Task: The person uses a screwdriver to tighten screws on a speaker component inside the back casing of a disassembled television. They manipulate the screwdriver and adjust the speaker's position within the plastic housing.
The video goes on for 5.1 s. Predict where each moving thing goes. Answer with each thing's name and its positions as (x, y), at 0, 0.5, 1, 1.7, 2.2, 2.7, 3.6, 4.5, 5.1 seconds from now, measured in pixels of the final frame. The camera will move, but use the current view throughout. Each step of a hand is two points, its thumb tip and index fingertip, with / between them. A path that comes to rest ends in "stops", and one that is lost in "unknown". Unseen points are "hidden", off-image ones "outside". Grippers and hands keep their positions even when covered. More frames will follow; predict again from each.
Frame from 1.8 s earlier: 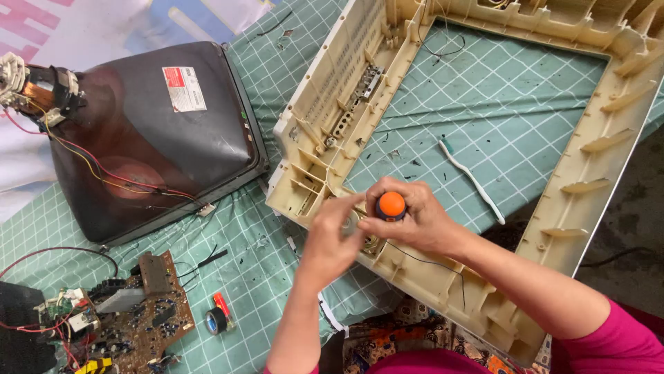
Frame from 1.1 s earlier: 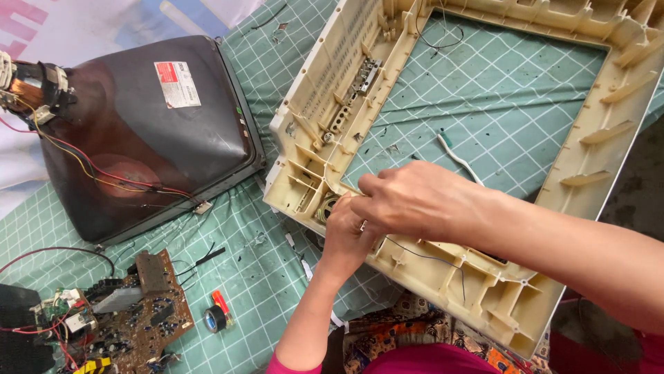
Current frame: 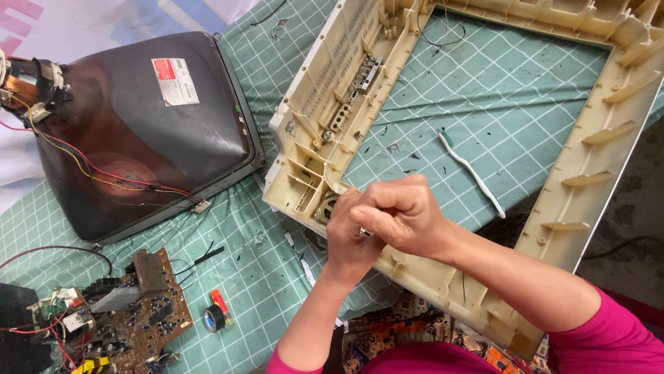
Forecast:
screwdriver with blue and orange handle: (381, 214) (382, 210) (388, 213) (389, 207) (383, 216) (387, 216) (388, 214) (383, 216) (406, 205)
left hand: (388, 212)/(381, 214) (388, 211)/(373, 214) (392, 213)/(381, 212) (391, 219)/(378, 202) (389, 219)/(376, 216) (387, 220)/(377, 213) (396, 223)/(381, 211) (388, 219)/(377, 212) (404, 247)/(394, 218)
right hand: (350, 212)/(364, 226) (344, 231)/(360, 243) (368, 253)/(360, 249) (363, 244)/(329, 209) (335, 242)/(332, 238) (352, 215)/(355, 225) (350, 241)/(351, 237) (348, 259)/(348, 254) (368, 212)/(370, 202)

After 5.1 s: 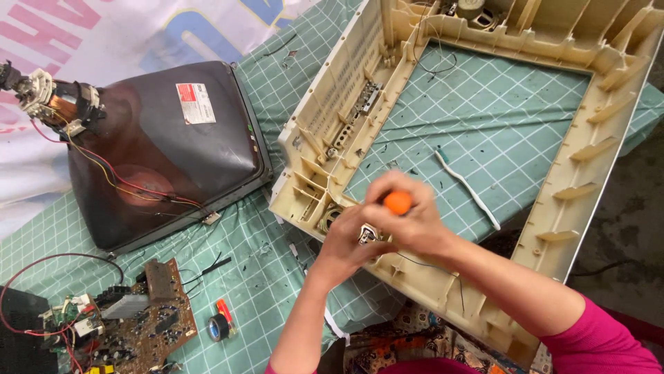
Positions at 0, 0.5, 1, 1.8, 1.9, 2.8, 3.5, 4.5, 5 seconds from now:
screwdriver with blue and orange handle: (396, 204) (509, 216) (546, 209) (535, 179) (535, 180) (557, 209) (544, 239) (519, 213) (463, 189)
beige plastic television casing: (464, 154) (466, 161) (473, 155) (470, 136) stops
small metal screw: hidden hidden hidden hidden hidden (393, 203) (402, 223) (385, 218) (373, 210)
left hand: (397, 246)/(388, 220) (387, 286)/(390, 271) (414, 286)/(406, 276) (412, 177)/(416, 182) (416, 171)/(415, 177) (385, 205)/(389, 200) (394, 221)/(396, 225) (379, 220)/(378, 221) (375, 215)/(376, 204)
right hand: (363, 210)/(365, 201) (461, 214)/(470, 203) (500, 203)/(507, 196) (499, 167)/(502, 164) (497, 168)/(501, 164) (648, 209)/(614, 215) (661, 254)/(647, 273) (653, 210)/(628, 214) (567, 167)/(533, 171)

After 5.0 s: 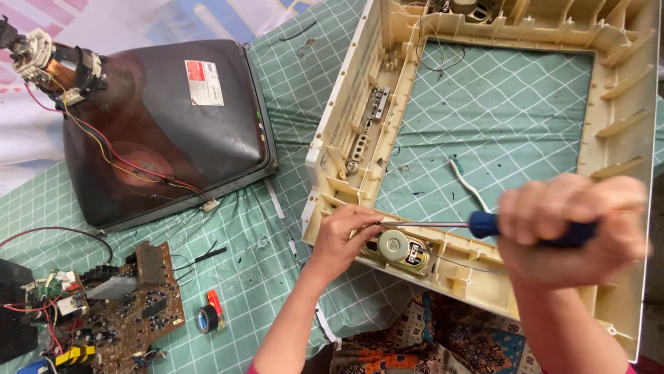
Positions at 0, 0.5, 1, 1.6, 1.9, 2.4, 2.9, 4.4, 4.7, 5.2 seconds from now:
screwdriver with blue and orange handle: (493, 225) (429, 215) (412, 193) (404, 187) (404, 190) (400, 192) (390, 208) (374, 223) (365, 218) (371, 203)
left hand: (381, 229)/(383, 218) (369, 237)/(369, 232) (361, 248)/(358, 250) (357, 240)/(352, 246) (358, 242)/(353, 247) (355, 246)/(353, 248) (351, 237)/(349, 242) (366, 240)/(352, 250) (350, 249)/(359, 244) (358, 239)/(347, 249)
right hand: (628, 222)/(579, 217) (423, 213)/(421, 222) (396, 192)/(397, 206) (386, 181)/(389, 195) (382, 185)/(386, 199) (374, 190)/(379, 205) (358, 209)/(364, 220) (366, 235)/(353, 215) (366, 227)/(345, 204) (360, 218)/(364, 194)

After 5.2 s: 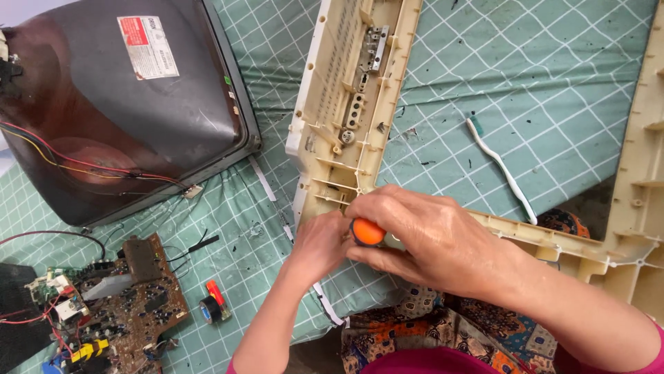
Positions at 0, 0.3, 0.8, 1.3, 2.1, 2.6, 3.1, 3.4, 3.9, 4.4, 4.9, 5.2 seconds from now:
screwdriver with blue and orange handle: (366, 231) (369, 228) (382, 229) (389, 223) (362, 271) (358, 275) (359, 280) (358, 285) (359, 287) (362, 290) (361, 287) (362, 277)
left hand: (358, 233)/(346, 243) (359, 222)/(353, 229) (350, 234)/(340, 240) (362, 236)/(364, 235) (361, 240)/(365, 236) (348, 250)/(362, 246) (356, 246)/(365, 244) (351, 253)/(364, 247) (351, 253)/(365, 245) (359, 248)/(367, 246) (351, 253)/(366, 244) (358, 245)/(367, 237)
right hand: (352, 253)/(355, 218) (353, 250)/(356, 212) (359, 254)/(373, 211) (361, 244)/(367, 211) (361, 274)/(314, 256) (348, 286)/(325, 250) (333, 299)/(342, 254) (344, 303)/(330, 258) (342, 314)/(310, 270) (345, 310)/(318, 267) (346, 319)/(314, 267) (347, 313)/(321, 253)

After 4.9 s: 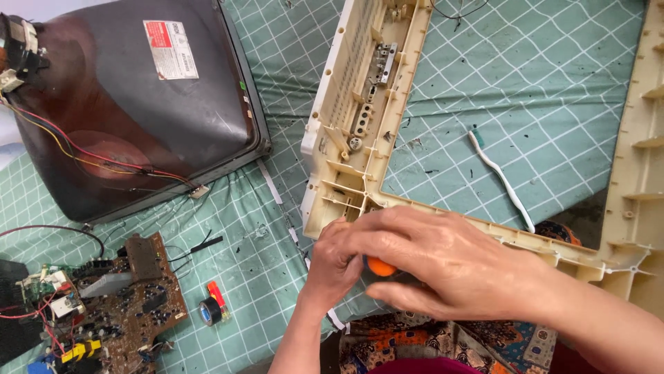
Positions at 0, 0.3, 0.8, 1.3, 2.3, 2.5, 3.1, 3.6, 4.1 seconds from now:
screwdriver with blue and orange handle: (381, 265) (381, 257) (382, 259) (375, 256) (384, 261) (383, 252) (385, 253) (382, 261) (383, 251)
left hand: (358, 251)/(372, 242) (365, 243)/(374, 235) (364, 246)/(374, 235) (364, 244)/(372, 240) (369, 243)/(377, 236) (375, 246)/(375, 241) (375, 245)/(376, 240) (362, 247)/(376, 238) (376, 245)/(376, 239)
right hand: (368, 292)/(336, 248) (368, 289)/(341, 237) (357, 278)/(362, 239) (373, 270)/(335, 238) (380, 273)/(355, 245) (366, 283)/(357, 228) (363, 284)/(378, 235) (381, 274)/(353, 244) (367, 287)/(359, 226)

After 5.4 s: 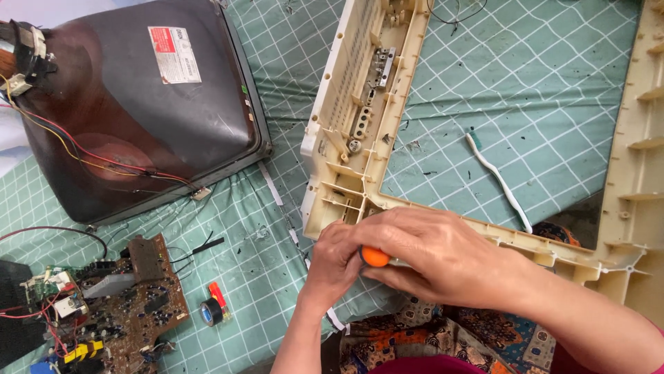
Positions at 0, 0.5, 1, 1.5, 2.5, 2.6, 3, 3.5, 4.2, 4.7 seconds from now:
screwdriver with blue and orange handle: (375, 255) (370, 246) (370, 243) (366, 262) (367, 262) (367, 262) (367, 264) (367, 264) (366, 260) (355, 258)
left hand: (359, 247)/(374, 235) (376, 251)/(370, 243) (372, 250)/(369, 241) (378, 257)/(372, 238) (368, 264)/(364, 244) (365, 279)/(364, 245) (368, 269)/(363, 246) (364, 278)/(366, 245) (361, 281)/(363, 245) (368, 254)/(368, 243)
right hand: (367, 270)/(350, 239) (353, 268)/(366, 230) (351, 271)/(369, 229) (349, 280)/(354, 246) (348, 285)/(355, 248) (349, 284)/(355, 248) (348, 284)/(354, 248) (349, 284)/(357, 248) (350, 282)/(352, 246) (356, 277)/(331, 248)

